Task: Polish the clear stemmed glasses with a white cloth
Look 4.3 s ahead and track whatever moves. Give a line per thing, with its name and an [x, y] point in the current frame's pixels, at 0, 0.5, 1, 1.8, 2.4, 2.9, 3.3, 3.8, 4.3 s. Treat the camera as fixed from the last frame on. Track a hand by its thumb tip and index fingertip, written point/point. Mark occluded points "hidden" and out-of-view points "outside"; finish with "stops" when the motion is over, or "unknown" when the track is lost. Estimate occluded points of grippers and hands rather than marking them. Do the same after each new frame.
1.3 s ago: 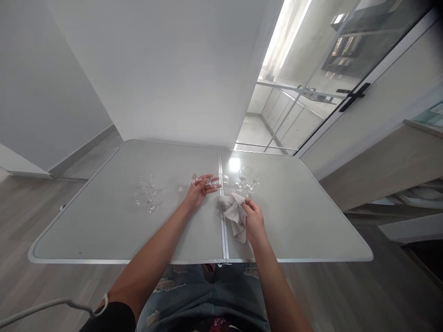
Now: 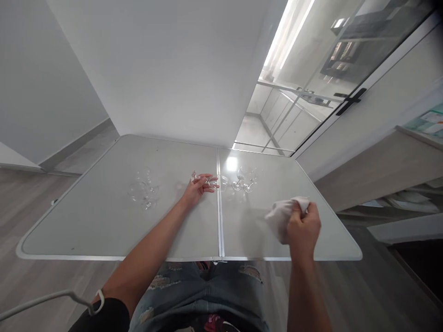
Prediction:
white cloth: [284, 218] [221, 183] [218, 181] [227, 178] [215, 181] [215, 183] [218, 180] [218, 181] [213, 181]
left hand: [205, 178]/[211, 176] [202, 175]/[207, 174] [204, 176]/[206, 173] [204, 175]/[204, 175] [207, 177]/[208, 174] [208, 180]/[209, 176] [204, 176]/[205, 173] stops
right hand: [293, 202]/[293, 207] [217, 196]/[219, 184] [220, 189]/[224, 168] [218, 193]/[212, 173] [217, 192]/[220, 169] [218, 193]/[221, 170] [220, 191]/[225, 170] [220, 190]/[219, 173] [217, 191]/[216, 173]

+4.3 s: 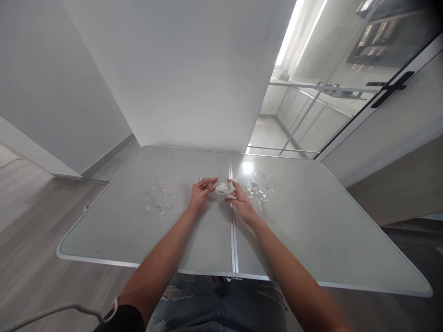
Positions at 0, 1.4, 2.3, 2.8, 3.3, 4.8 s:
clear stemmed glass: [217, 186] [222, 187] [221, 188] [231, 187] [231, 189] [231, 194]
white cloth: [226, 188] [231, 189] [230, 190] [239, 187] [240, 181] [245, 193]
left hand: [214, 184]/[214, 181] [219, 187]/[218, 184] [219, 188]/[218, 183] [214, 188]/[224, 182] [224, 194]/[224, 198] [221, 201]/[222, 205]
right hand: [230, 199]/[228, 180] [234, 199]/[234, 179] [235, 198]/[232, 182] [239, 189]/[241, 179] [244, 191]/[245, 175] [247, 191]/[240, 190]

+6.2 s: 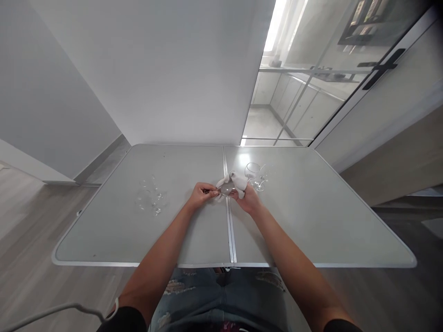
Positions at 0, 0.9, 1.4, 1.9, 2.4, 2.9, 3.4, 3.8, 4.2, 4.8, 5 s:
clear stemmed glass: [224, 189] [219, 183] [224, 187] [220, 178] [218, 181] [223, 187] [222, 191] [220, 179] [224, 183] [221, 187] [223, 187]
white cloth: [237, 183] [223, 176] [228, 178] [232, 180] [218, 179] [228, 184] [234, 188] [225, 188] [235, 185] [221, 188] [228, 188]
left hand: [220, 192]/[217, 195] [218, 187]/[214, 193] [221, 191]/[219, 193] [214, 182]/[214, 188] [216, 184]/[213, 190] [219, 189]/[216, 197] [212, 184]/[212, 195] [212, 178]/[213, 188] [217, 182]/[215, 192] [217, 184]/[211, 195] [218, 185]/[215, 195]
right hand: [236, 179]/[226, 181] [224, 189]/[216, 182] unknown

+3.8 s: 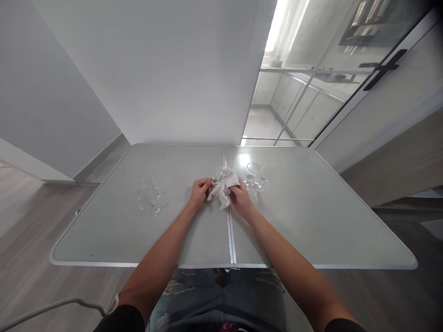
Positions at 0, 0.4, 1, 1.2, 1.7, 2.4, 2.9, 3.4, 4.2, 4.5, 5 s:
clear stemmed glass: [220, 179] [223, 183] [220, 188] [222, 187] [219, 182] [220, 186] [225, 189] [228, 182] [216, 182] [218, 182] [214, 182]
white cloth: [225, 188] [234, 185] [221, 188] [228, 188] [227, 191] [220, 187] [236, 195] [234, 189] [221, 185] [227, 183] [221, 200]
left hand: [212, 178]/[212, 188] [216, 182]/[214, 193] [216, 184]/[210, 195] [218, 185]/[214, 195] [213, 179]/[211, 190] [216, 186]/[213, 195] [220, 187]/[216, 197] [224, 190]/[222, 194] [220, 188]/[223, 193] [221, 186]/[223, 186] [213, 184]/[215, 173]
right hand: [226, 184]/[228, 180] [239, 179]/[236, 177] [225, 196]/[217, 195] [230, 188]/[226, 183] [232, 182]/[230, 184] [226, 190]/[222, 189] [233, 179]/[234, 186] [238, 180]/[233, 180] [221, 194]/[216, 182] [225, 189]/[221, 183] [218, 197]/[217, 193]

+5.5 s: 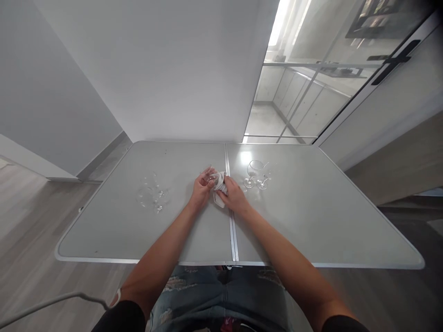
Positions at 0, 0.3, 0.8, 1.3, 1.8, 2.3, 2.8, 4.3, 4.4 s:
clear stemmed glass: [214, 180] [214, 181] [214, 180] [215, 181] [216, 180] [214, 179] [214, 180] [207, 182] [205, 183]
white cloth: [220, 190] [225, 193] [222, 197] [221, 198] [223, 196] [222, 193] [223, 194] [227, 183] [226, 181]
left hand: [214, 182]/[212, 169] [210, 185]/[218, 172] [210, 183]/[217, 172] [213, 186]/[217, 174] [214, 186]/[217, 172] [213, 183]/[215, 171] [213, 182]/[216, 171] [221, 183]/[218, 180] [220, 181]/[217, 179]
right hand: [217, 191]/[217, 181] [223, 185]/[218, 191] [218, 190]/[218, 193] [217, 195]/[221, 196] [219, 193]/[224, 194] [219, 189]/[222, 190] [218, 193]/[220, 191] [225, 179]/[220, 179] [226, 179]/[223, 177]

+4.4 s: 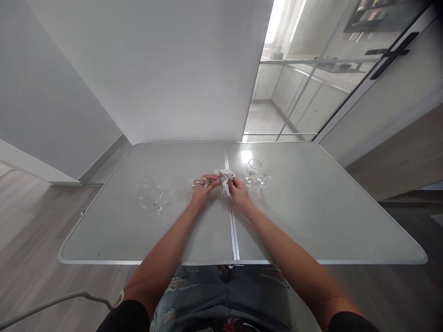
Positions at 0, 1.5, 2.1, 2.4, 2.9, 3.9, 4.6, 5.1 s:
clear stemmed glass: [205, 184] [204, 182] [199, 179] [201, 178] [198, 177] [200, 177] [210, 173] [244, 194]
white cloth: [226, 181] [232, 185] [224, 191] [228, 187] [222, 191] [222, 195] [233, 208] [235, 220]
left hand: [220, 181]/[217, 179] [220, 183]/[217, 181] [217, 179]/[214, 179] [219, 182]/[215, 180] [217, 180]/[214, 180] [218, 181]/[215, 180] [219, 180]/[220, 178] [235, 200]/[239, 188]
right hand: [226, 179]/[222, 177] [228, 181]/[226, 179] [224, 186]/[223, 184] [226, 183]/[224, 182] [223, 186]/[221, 184] [222, 189]/[222, 190] [225, 187]/[226, 189] [233, 197]/[232, 198]

